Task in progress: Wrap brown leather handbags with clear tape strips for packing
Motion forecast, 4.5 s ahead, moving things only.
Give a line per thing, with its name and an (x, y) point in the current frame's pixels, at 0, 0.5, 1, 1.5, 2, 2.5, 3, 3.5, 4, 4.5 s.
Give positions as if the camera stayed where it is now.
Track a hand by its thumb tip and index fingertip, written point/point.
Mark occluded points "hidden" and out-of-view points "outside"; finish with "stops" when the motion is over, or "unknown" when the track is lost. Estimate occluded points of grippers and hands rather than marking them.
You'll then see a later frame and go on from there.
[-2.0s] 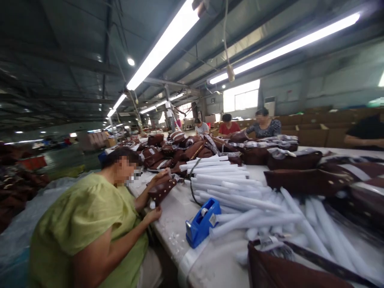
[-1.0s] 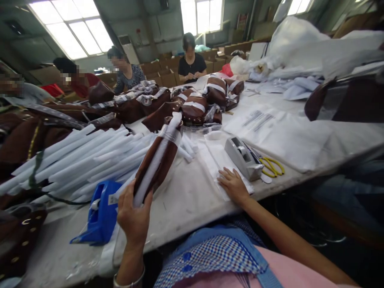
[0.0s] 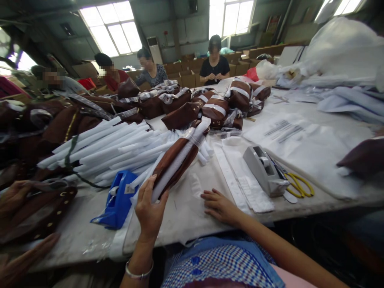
brown leather handbag with white bands: (177, 162) (179, 163) (181, 165) (181, 165) (175, 163) (190, 171) (202, 201) stops
translucent white wrapping strip: (197, 196) (190, 212) (185, 218) (188, 208) (188, 207) (189, 225) (190, 190) (191, 165) stops
left hand: (165, 188)/(154, 176) (167, 189)/(157, 177) (168, 193)/(159, 181) (165, 193)/(157, 181) (163, 190)/(152, 180) (172, 202)/(171, 194) (180, 235)/(189, 229) stops
right hand: (208, 211)/(202, 206) (195, 219)/(189, 206) (193, 206)/(188, 201) (195, 184)/(194, 177) (191, 179)/(187, 166) (189, 213)/(182, 203) (212, 194)/(202, 189) (201, 172)/(199, 176) (204, 174)/(193, 171) (199, 173)/(198, 174)

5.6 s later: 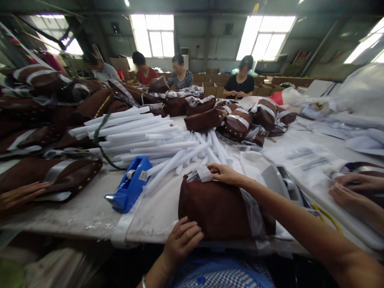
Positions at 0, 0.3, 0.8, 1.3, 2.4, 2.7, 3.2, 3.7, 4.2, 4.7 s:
brown leather handbag with white bands: (223, 208) (225, 205) (226, 205) (232, 202) (233, 202) (228, 202) (225, 205) (225, 205) (225, 205) (231, 200)
translucent white wrapping strip: (203, 172) (202, 175) (200, 179) (207, 200) (218, 187) (204, 181) (202, 175) (196, 171) (205, 175) (209, 198)
left hand: (196, 237)/(204, 235) (200, 236)/(208, 232) (204, 236)/(212, 233) (206, 230)/(214, 230) (206, 231)/(215, 228) (206, 232)/(215, 229) stops
right hand: (207, 176)/(205, 171) (208, 179)/(205, 179) (202, 177)/(200, 181) (234, 255)/(224, 246) (236, 206)/(229, 191) (213, 184)/(206, 171) (204, 179)/(200, 176) (203, 167)/(197, 168) (208, 174)/(204, 174) (222, 228)/(213, 228)

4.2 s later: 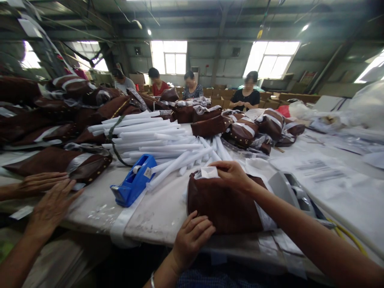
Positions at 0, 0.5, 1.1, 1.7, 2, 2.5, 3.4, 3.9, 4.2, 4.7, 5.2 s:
brown leather handbag with white bands: (228, 204) (234, 200) (237, 200) (234, 199) (231, 194) (231, 194) (232, 194) (232, 192) (231, 193) (231, 191) (228, 193)
translucent white wrapping strip: (208, 172) (212, 197) (214, 197) (215, 197) (213, 194) (211, 193) (214, 196) (212, 192) (211, 191) (211, 190) (213, 195)
left hand: (208, 232)/(215, 229) (206, 232)/(214, 230) (204, 229)/(215, 224) (207, 234)/(218, 230) (204, 224)/(215, 221) (204, 223)/(214, 220) (204, 227)/(215, 223) (205, 226)/(213, 224) (204, 226)/(211, 223) (206, 224)/(217, 215) (204, 220)/(217, 209)
right hand: (211, 170)/(207, 170) (223, 227)/(214, 224) (226, 238)/(217, 231) (231, 235)/(221, 228) (238, 248)/(225, 242) (228, 255)/(215, 244) (228, 241)/(219, 236) (215, 209)/(216, 210) (213, 208)/(216, 206) (218, 198)/(221, 197) unknown

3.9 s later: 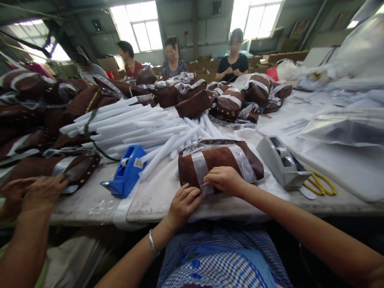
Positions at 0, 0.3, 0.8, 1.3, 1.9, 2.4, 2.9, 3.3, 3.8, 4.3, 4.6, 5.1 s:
brown leather handbag with white bands: (219, 164) (219, 165) (218, 164) (215, 166) (215, 165) (214, 165) (213, 166) (214, 164) (211, 165) (215, 163) (217, 163) (220, 163)
piece of clear tape: hidden hidden hidden hidden hidden (306, 185) (294, 194) (214, 186) (200, 176) (203, 176) (204, 179) hidden
left hand: (198, 198)/(205, 195) (197, 198)/(203, 195) (198, 196)/(207, 187) (196, 193)/(206, 181) (197, 192)/(208, 182) (197, 192)/(207, 182) (195, 193)/(203, 179) (193, 195)/(200, 176) (197, 194)/(203, 182) (198, 195)/(205, 187) (199, 197)/(206, 189) (212, 195)/(213, 179)
right hand: (205, 182)/(206, 183) (203, 182)/(206, 179) (206, 172)/(209, 171) unknown

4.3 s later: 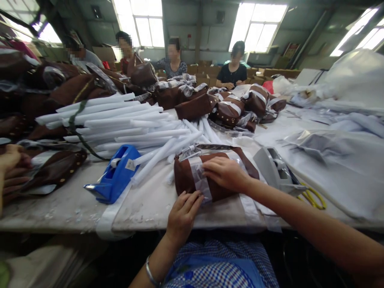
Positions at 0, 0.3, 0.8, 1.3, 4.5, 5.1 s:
brown leather handbag with wrapped strap: (195, 106) (195, 106) (195, 106) (195, 106) (191, 83) (201, 188)
left hand: (195, 205)/(203, 196) (197, 206)/(205, 198) (210, 206)/(212, 188) (189, 188)/(169, 172) (173, 20)/(169, 16) (152, 185)/(152, 177)
right hand: (205, 171)/(202, 166) (206, 196)/(199, 178) (225, 206)/(216, 207) (228, 195)/(220, 193) unknown

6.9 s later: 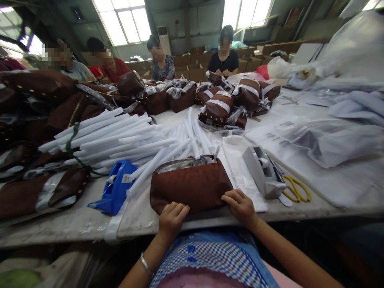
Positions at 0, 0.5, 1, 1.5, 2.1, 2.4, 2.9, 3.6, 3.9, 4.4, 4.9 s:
brown leather handbag with wrapped strap: (190, 185) (190, 185) (189, 187) (191, 190) (194, 191) (193, 187) (194, 201) (190, 206) (189, 200) (190, 195) (194, 195)
left hand: (184, 209)/(188, 209) (187, 208)/(188, 213) (187, 215)/(192, 215) (190, 214)/(192, 215) (189, 216)/(192, 220) (189, 213)/(193, 213) (174, 229)/(178, 222) (147, 204)/(131, 192) (139, 199)/(129, 186) (234, 198)/(241, 193) (240, 193)/(236, 195)
right hand: (230, 199)/(219, 198) (218, 206)/(210, 196) (207, 201)/(201, 185) (171, 175)/(181, 174) (163, 183)/(162, 174) (187, 184)/(182, 166) (193, 201)/(184, 183) (252, 184)/(240, 170) (241, 187)/(239, 169) (242, 188)/(240, 172) (246, 186)/(241, 172)

